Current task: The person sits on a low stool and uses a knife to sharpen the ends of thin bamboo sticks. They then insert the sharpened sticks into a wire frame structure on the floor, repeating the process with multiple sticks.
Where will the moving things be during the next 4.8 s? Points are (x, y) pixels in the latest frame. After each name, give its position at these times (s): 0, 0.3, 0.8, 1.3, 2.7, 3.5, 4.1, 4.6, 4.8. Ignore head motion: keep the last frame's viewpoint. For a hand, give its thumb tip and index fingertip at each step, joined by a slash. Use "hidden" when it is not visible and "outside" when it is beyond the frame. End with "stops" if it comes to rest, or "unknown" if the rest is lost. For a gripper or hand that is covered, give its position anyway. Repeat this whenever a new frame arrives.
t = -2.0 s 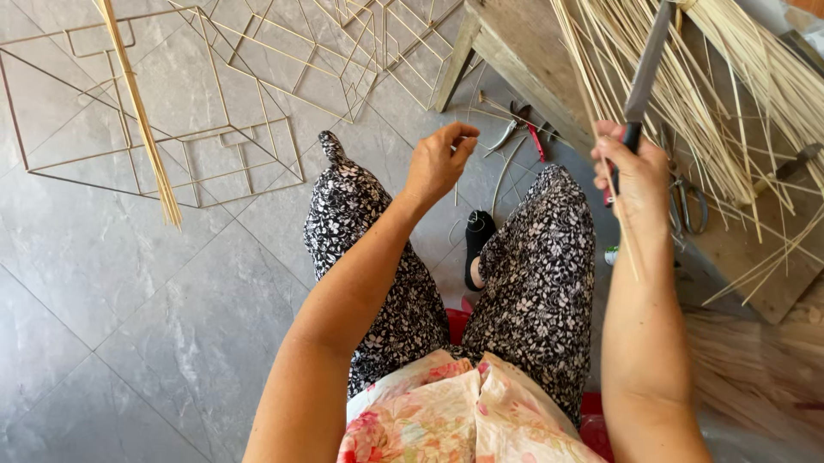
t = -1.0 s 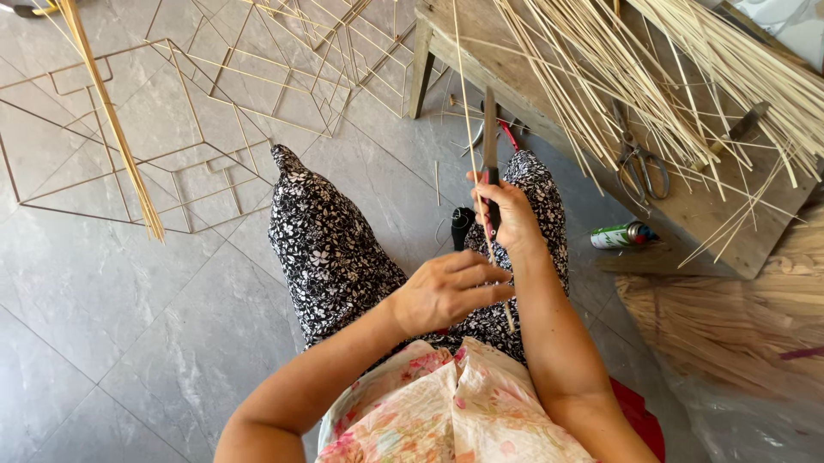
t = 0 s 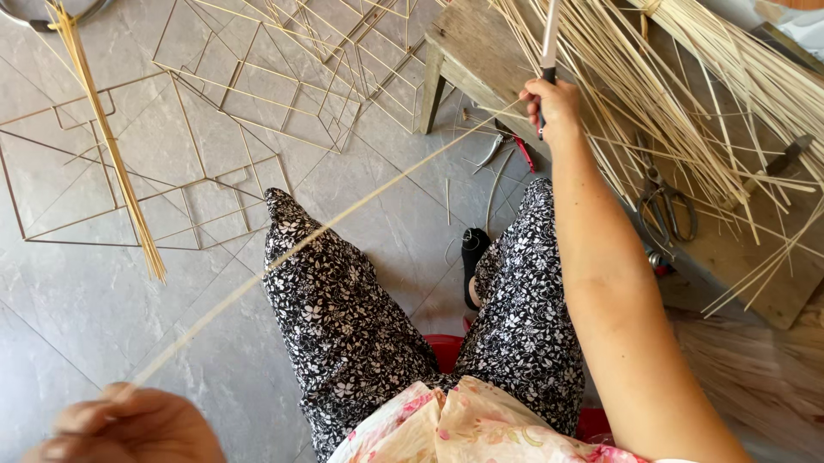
black-handled knife: (548, 58) (584, 40) (567, 73) (567, 73) (567, 73) (567, 73) (547, 61) (552, 62) (536, 67)
large metal scissors: (659, 193) (659, 193) (659, 193) (659, 193) (743, 140) (716, 201) (677, 206) stops
thin bamboo stick: (322, 229) (117, 291) (272, 207) (344, 196) (351, 210) (286, 208) (382, 189) (374, 196) (388, 195)
left hand: (88, 439)/(99, 409) (10, 400)/(10, 386) (139, 310)/(141, 297) (218, 259)/(220, 249) (218, 265)/(226, 256) (65, 318)/(60, 303) (384, 189)/(386, 181) (378, 189)/(374, 172) (389, 200)/(384, 179)
right hand: (530, 83)/(529, 85) (563, 68)/(561, 71) (602, 131)/(607, 119) (666, 207)/(671, 196) (721, 136)/(692, 125) (694, 204)/(728, 192) (563, 109)/(569, 89) (573, 96)/(582, 77) (579, 113)/(578, 102)

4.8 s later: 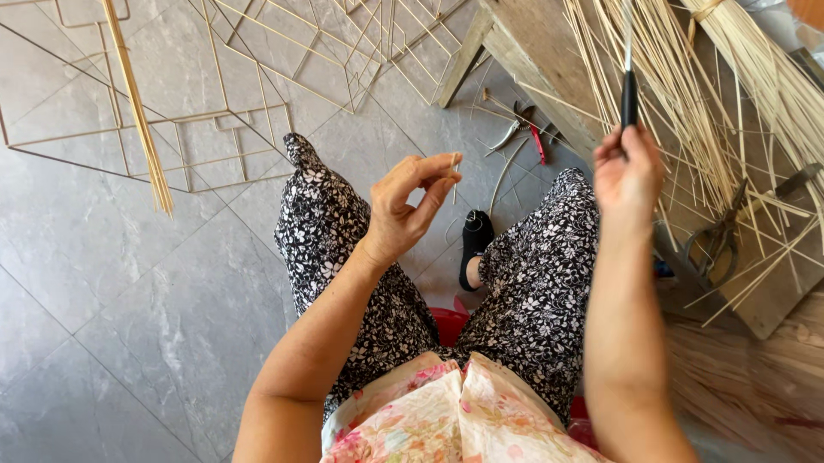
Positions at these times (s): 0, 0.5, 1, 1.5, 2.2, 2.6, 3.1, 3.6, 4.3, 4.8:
black-handled knife: (628, 71) (557, 241) (587, 401) (558, 392) (553, 389) (552, 381) (551, 369) (559, 355) (507, 309) (509, 240)
thin bamboo stick: (455, 174) (492, 217) (506, 248) (503, 250) (503, 248) (510, 235) (512, 226) (513, 224) (483, 249) (447, 250)
left hand: (451, 179)/(455, 156) (483, 236)/(496, 204) (494, 260)/(513, 232) (495, 259)/(509, 229) (495, 256)/(508, 229) (483, 246)/(508, 226) (483, 236)/(511, 219) (488, 232)/(508, 216) (483, 244)/(478, 235) (369, 356)/(351, 336)
right hand: (630, 126)/(629, 115) (529, 252)/(543, 198) (552, 313)/(537, 232) (545, 309)/(531, 232) (541, 306)/(530, 231) (530, 304)/(525, 231) (527, 292)/(525, 221) (534, 284)/(528, 218) (478, 283)/(488, 225) (482, 228)/(495, 187)

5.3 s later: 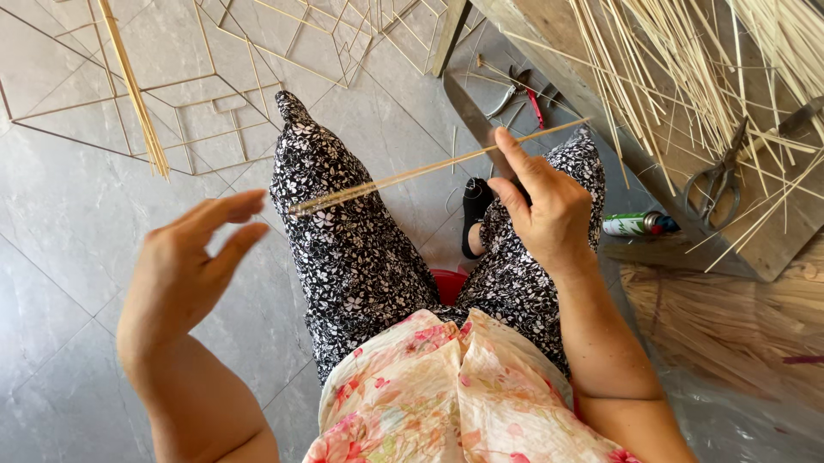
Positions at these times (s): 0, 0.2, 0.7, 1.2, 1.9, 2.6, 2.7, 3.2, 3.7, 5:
black-handled knife: (496, 152) (444, 188) (447, 204) (602, 109) (665, 136) (497, 166) (510, 159) (510, 172) (496, 170) (509, 166)
thin bamboo stick: (444, 163) (425, 201) (446, 209) (448, 207) (396, 155) (465, 182) (488, 146) (497, 154) (490, 134) (517, 97)
thin bamboo stick: hidden hidden hidden hidden hidden (448, 135) (418, 133) (197, 43) (195, 38) (459, 88)
house-shaped stick frame: (144, 82) (144, 82) (144, 82) (144, 82) (144, 82) (144, 82) (144, 82) (144, 82) (128, 95) (367, 91)
left hand: (258, 229)/(256, 199) (235, 196)/(249, 176) (405, 253)/(414, 255) (365, 272)/(371, 273) (361, 221)/(372, 215) (428, 187)/(433, 192) (408, 178)/(412, 180) (194, 63)/(207, 68) (210, 82)/(214, 82) (463, 127)/(463, 133)
right hand: (482, 180)/(498, 130) (442, 220)/(439, 175) (439, 228)/(449, 172) (586, 118)/(636, 75) (639, 123)/(632, 118) (474, 167)/(469, 169) (483, 165)/(478, 164) (491, 174)/(484, 173) (478, 170)/(472, 170) (487, 163)/(481, 165)

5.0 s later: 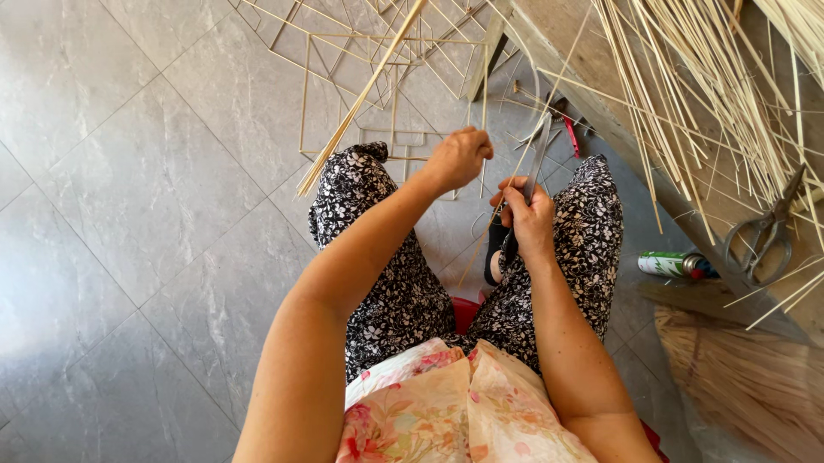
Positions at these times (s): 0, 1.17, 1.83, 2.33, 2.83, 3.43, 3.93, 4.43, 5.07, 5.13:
black-handled knife: (529, 190) (544, 179) (547, 176) (536, 174) (551, 164) (533, 168) (551, 192) (562, 184) (610, 224) (579, 234)
thin bamboo stick: (541, 122) (543, 126) (546, 121) (534, 116) (546, 121) (515, 140) (531, 161) (527, 192) (425, 175) (394, 168)
thin bamboo stick: (484, 109) hidden hidden hidden hidden (389, 102) (396, 133) (393, 161) stops
small bundle of bamboo strips: (364, 93) (390, 34) outside outside outside hidden hidden hidden hidden hidden
house-shaped stick frame: (393, 109) (421, 108) stops
left hand: (486, 147)/(486, 153) (324, 87)/(311, 78) outside unknown
right hand: (507, 186)/(500, 187) (524, 176)/(518, 174) (528, 174)/(520, 174) (516, 172)/(509, 173) (528, 164)/(521, 165) (511, 166)/(506, 167) (529, 185)/(523, 185) (533, 190)/(529, 190) (568, 224)/(559, 207) (541, 239)/(534, 215)

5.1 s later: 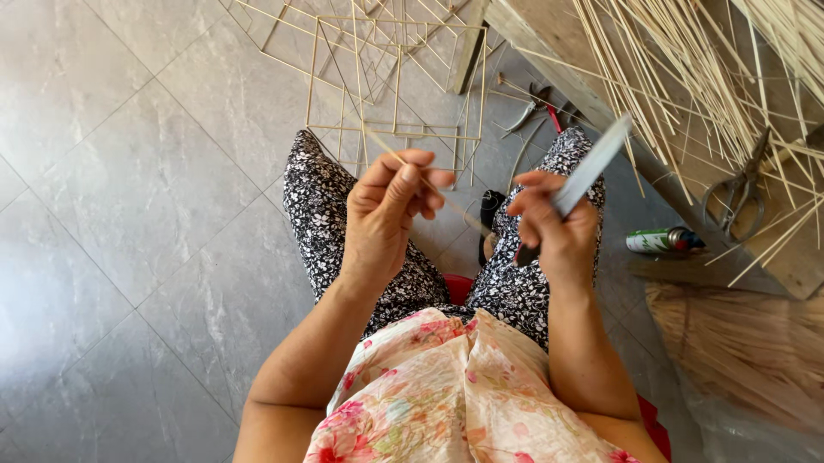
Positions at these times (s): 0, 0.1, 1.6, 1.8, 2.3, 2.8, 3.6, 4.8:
black-handled knife: (572, 193) (543, 204) (503, 251) (498, 252) (498, 254) (488, 253) (490, 243) (470, 250)
thin bamboo stick: (386, 152) (355, 146) (368, 291) (369, 291) (361, 298) (362, 298) (363, 299) (453, 190)
left hand: (406, 173)/(427, 161) (393, 169)/(412, 156) (465, 226)/(473, 196) (468, 227)/(472, 198) (468, 225)/(474, 197) (459, 221)/(465, 194) (466, 216)/(474, 188) (432, 201)/(425, 170)
right hand: (532, 196)/(523, 181) (507, 212)/(500, 190) (526, 246)/(498, 190) (519, 246)/(497, 192) (519, 250)/(497, 197) (507, 253)/(487, 198) (513, 239)/(498, 191) (480, 225)/(456, 189)

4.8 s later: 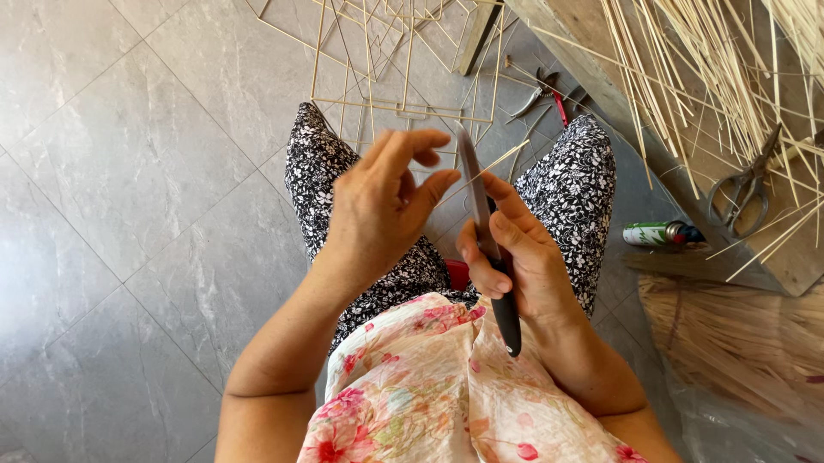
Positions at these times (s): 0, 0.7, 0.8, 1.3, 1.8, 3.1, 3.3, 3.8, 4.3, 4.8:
black-handled knife: (488, 239) (438, 255) (460, 246) (475, 235) (461, 255) (537, 241) (524, 239) (525, 235) (507, 240) (514, 241)
thin bamboo stick: (474, 177) (450, 149) (464, 151) (462, 157) (482, 142) (573, 151) (606, 158) (589, 179) (600, 176) (623, 170)
right hand: (500, 214)/(476, 176) (433, 226)/(406, 214) (458, 209)/(427, 197) (473, 194)/(443, 179) (464, 225)/(426, 225) (542, 241)/(527, 187) (520, 243)/(511, 204) (519, 239)/(509, 210) (502, 244)/(494, 212) (511, 247)/(500, 207)

